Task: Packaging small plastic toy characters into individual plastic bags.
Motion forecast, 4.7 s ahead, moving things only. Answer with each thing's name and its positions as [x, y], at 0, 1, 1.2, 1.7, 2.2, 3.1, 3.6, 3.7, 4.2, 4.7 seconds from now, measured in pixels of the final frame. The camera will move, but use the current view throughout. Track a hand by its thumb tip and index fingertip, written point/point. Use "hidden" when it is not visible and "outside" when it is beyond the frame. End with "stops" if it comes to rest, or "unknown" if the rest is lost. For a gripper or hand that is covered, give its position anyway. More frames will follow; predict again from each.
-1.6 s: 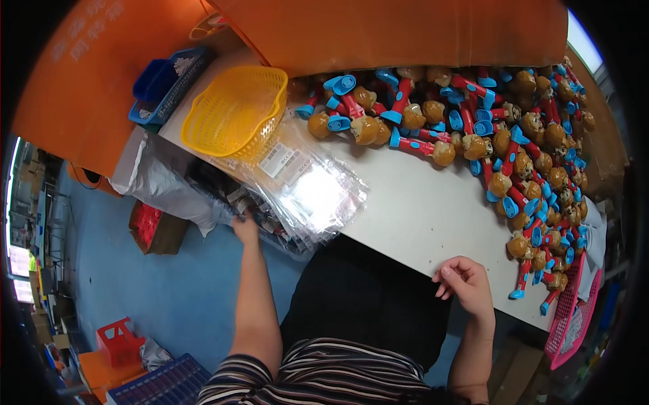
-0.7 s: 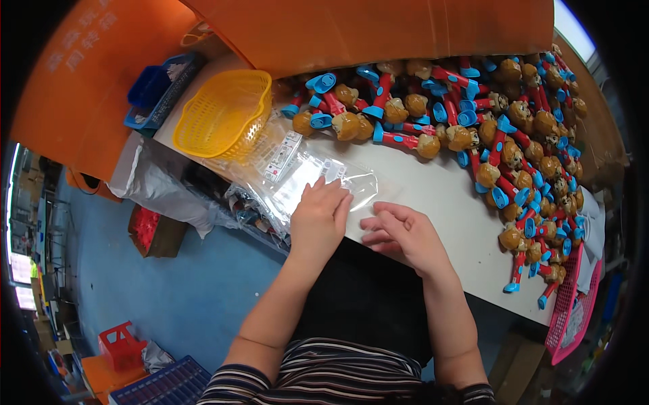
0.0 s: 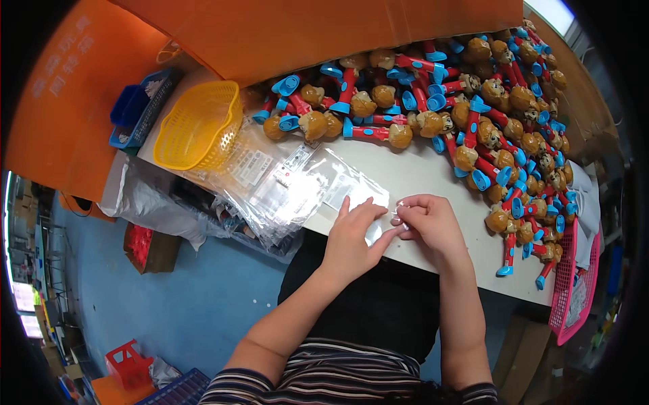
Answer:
clear plastic bag with label: [343, 190] [345, 192] [348, 192] [352, 191] [354, 190] [391, 198] [402, 187] [398, 185] [392, 186] [383, 202]
red and blue monkey toy: hidden hidden [533, 219] [534, 205] [422, 245] [434, 247] [432, 242] [434, 235] [415, 228] [420, 253]
left hand: [392, 235]/[386, 212] [384, 230]/[388, 222] [384, 229]/[387, 222] [388, 227]/[390, 224] [386, 223]/[385, 219] [419, 232]/[420, 226] [420, 236]/[426, 225] [415, 236]/[421, 223] [424, 235]/[429, 223] [414, 253]/[415, 244]
right hand: [401, 207]/[399, 208] [528, 215]/[531, 213] [520, 201]/[524, 225] [525, 198]/[527, 212] [437, 262]/[443, 246] [436, 266]/[447, 256] [436, 260]/[448, 250] [440, 255]/[445, 245] [419, 264]/[432, 241] [430, 292]/[447, 282]

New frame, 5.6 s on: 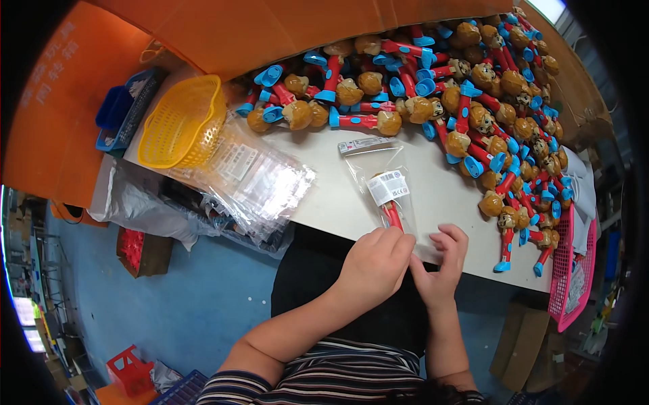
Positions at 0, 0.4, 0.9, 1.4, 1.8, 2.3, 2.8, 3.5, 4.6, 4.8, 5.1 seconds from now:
red and blue monkey toy: [390, 208] [388, 193] [382, 195] [384, 188] [389, 190] [384, 190] [386, 192] [386, 186] [389, 192] stops
left hand: [406, 253]/[409, 244] [402, 255]/[407, 242] [399, 259]/[401, 245] [388, 232]/[391, 216] [395, 244]/[400, 233] [386, 242]/[389, 231] [394, 272]/[399, 256] [325, 271]/[320, 274] [366, 254]/[390, 244] [377, 258]/[397, 249] [361, 262]/[373, 253]
right hand: [414, 254]/[435, 238] [405, 238]/[414, 217] [412, 242]/[421, 228] [395, 234]/[405, 209] [396, 238]/[403, 218] [406, 249]/[409, 238] [407, 252]/[398, 249] [413, 242]/[408, 241] [419, 256]/[422, 231] [416, 266]/[421, 238] [414, 266]/[419, 240]

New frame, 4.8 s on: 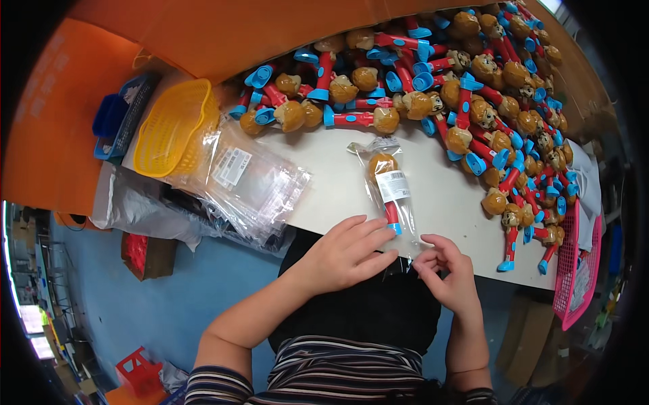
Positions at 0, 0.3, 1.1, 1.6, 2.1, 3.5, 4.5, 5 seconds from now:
clear plastic bag with label: [391, 199] [391, 202] [389, 203] [391, 205] [390, 205] [384, 211] stops
red and blue monkey toy: [388, 194] [389, 195] [389, 198] [390, 200] [389, 200] [382, 206] [380, 209] [378, 210]
left hand: [377, 260]/[396, 252] [361, 264]/[373, 255] [363, 267]/[372, 260] [372, 265]/[383, 258] [380, 269]/[389, 258] [358, 276]/[363, 271] [352, 273]/[351, 270] [349, 272]/[349, 270]
right hand: [418, 267]/[423, 239] [416, 267]/[420, 241] [414, 264]/[419, 259] [415, 265]/[420, 259] [419, 267]/[423, 259] [415, 274]/[423, 268] [412, 272]/[397, 262] [409, 270]/[408, 260]

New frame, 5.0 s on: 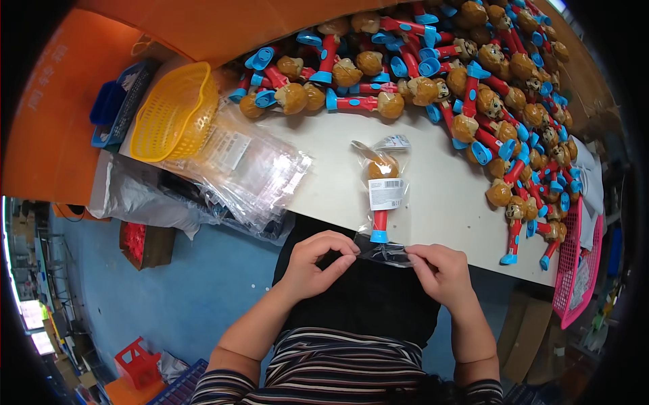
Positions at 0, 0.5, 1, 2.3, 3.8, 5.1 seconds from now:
clear plastic bag with label: [383, 199] [387, 202] [392, 201] [142, 226] hidden hidden
red and blue monkey toy: [381, 197] [384, 201] [390, 203] [145, 227] hidden hidden
red and blue monkey toy: [365, 103] [365, 103] [365, 103] [365, 103] [402, 116] [401, 132]
left hand: [350, 260]/[350, 258] [353, 259]/[352, 258] [365, 256]/[361, 236] [141, 256]/[139, 234] [399, 133]/[389, 127] [268, 163]/[263, 158]
right hand: [411, 260]/[410, 250] [409, 256]/[407, 257] [415, 253]/[422, 254] [417, 260]/[417, 257] [416, 238]/[415, 227] [311, 182]/[316, 181]

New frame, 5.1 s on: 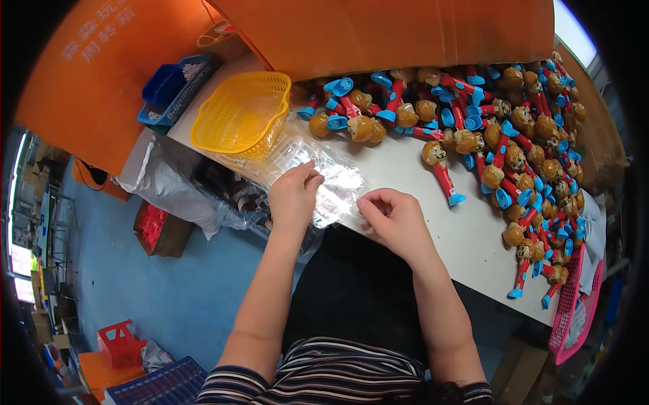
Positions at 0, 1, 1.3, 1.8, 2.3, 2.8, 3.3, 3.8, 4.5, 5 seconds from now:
red and blue monkey toy: [442, 173] [442, 173] [440, 172] [420, 197] [426, 206] [410, 223] [414, 224] [416, 225] [411, 226] [407, 228]
clear plastic bag with label: [324, 180] [324, 175] [330, 181] [334, 183] [336, 184] [347, 176] [363, 169] [361, 178] [371, 176] [367, 181]
left hand: [321, 180]/[316, 175] [351, 209]/[350, 197] [346, 210]/[350, 202] [349, 212]/[351, 205] [360, 210]/[361, 205] [370, 204]/[371, 199] [380, 203]/[385, 197] [386, 209]/[390, 201] [402, 215]/[407, 209] [398, 213]/[403, 205]
right hand: [363, 203]/[364, 204] [352, 190]/[360, 208] [439, 186]/[456, 180] [431, 220]/[437, 201] [439, 225]/[440, 208] [428, 243]/[423, 227] [425, 242]/[427, 228] [426, 241]/[425, 227] [418, 244]/[416, 230] [418, 255]/[426, 224]

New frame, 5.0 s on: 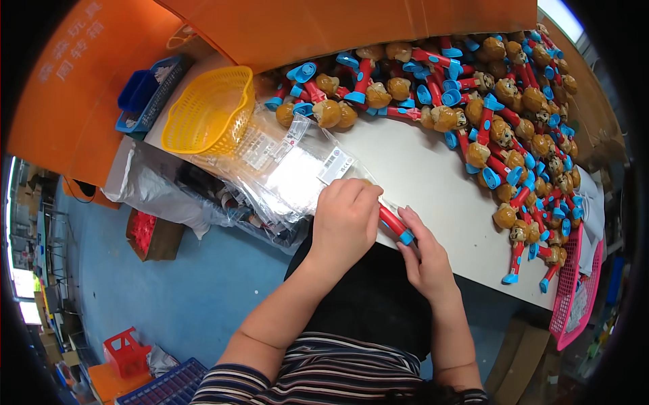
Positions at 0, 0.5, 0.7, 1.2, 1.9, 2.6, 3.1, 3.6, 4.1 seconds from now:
red and blue monkey toy: [386, 216] [374, 214] [383, 204] [362, 199] [352, 185] stops
clear plastic bag with label: [334, 169] [332, 176] [348, 177] [353, 185] [352, 182] [357, 179] [357, 178] [361, 178] [357, 183]
left hand: [375, 200]/[379, 192] [374, 198]/[378, 191] [388, 221]/[391, 213] [391, 237]/[394, 229] [378, 237]/[381, 223] [394, 250]/[394, 241] [382, 257]/[381, 250] [393, 253]/[393, 243] [359, 261]/[354, 260]
right hand: [401, 243]/[407, 210] [397, 242]/[405, 231] [401, 241]/[410, 227] [399, 236]/[411, 216] [395, 228]/[400, 211] [402, 231]/[391, 235] [401, 224]/[389, 229] [399, 230]/[387, 234] [400, 222]/[390, 229]

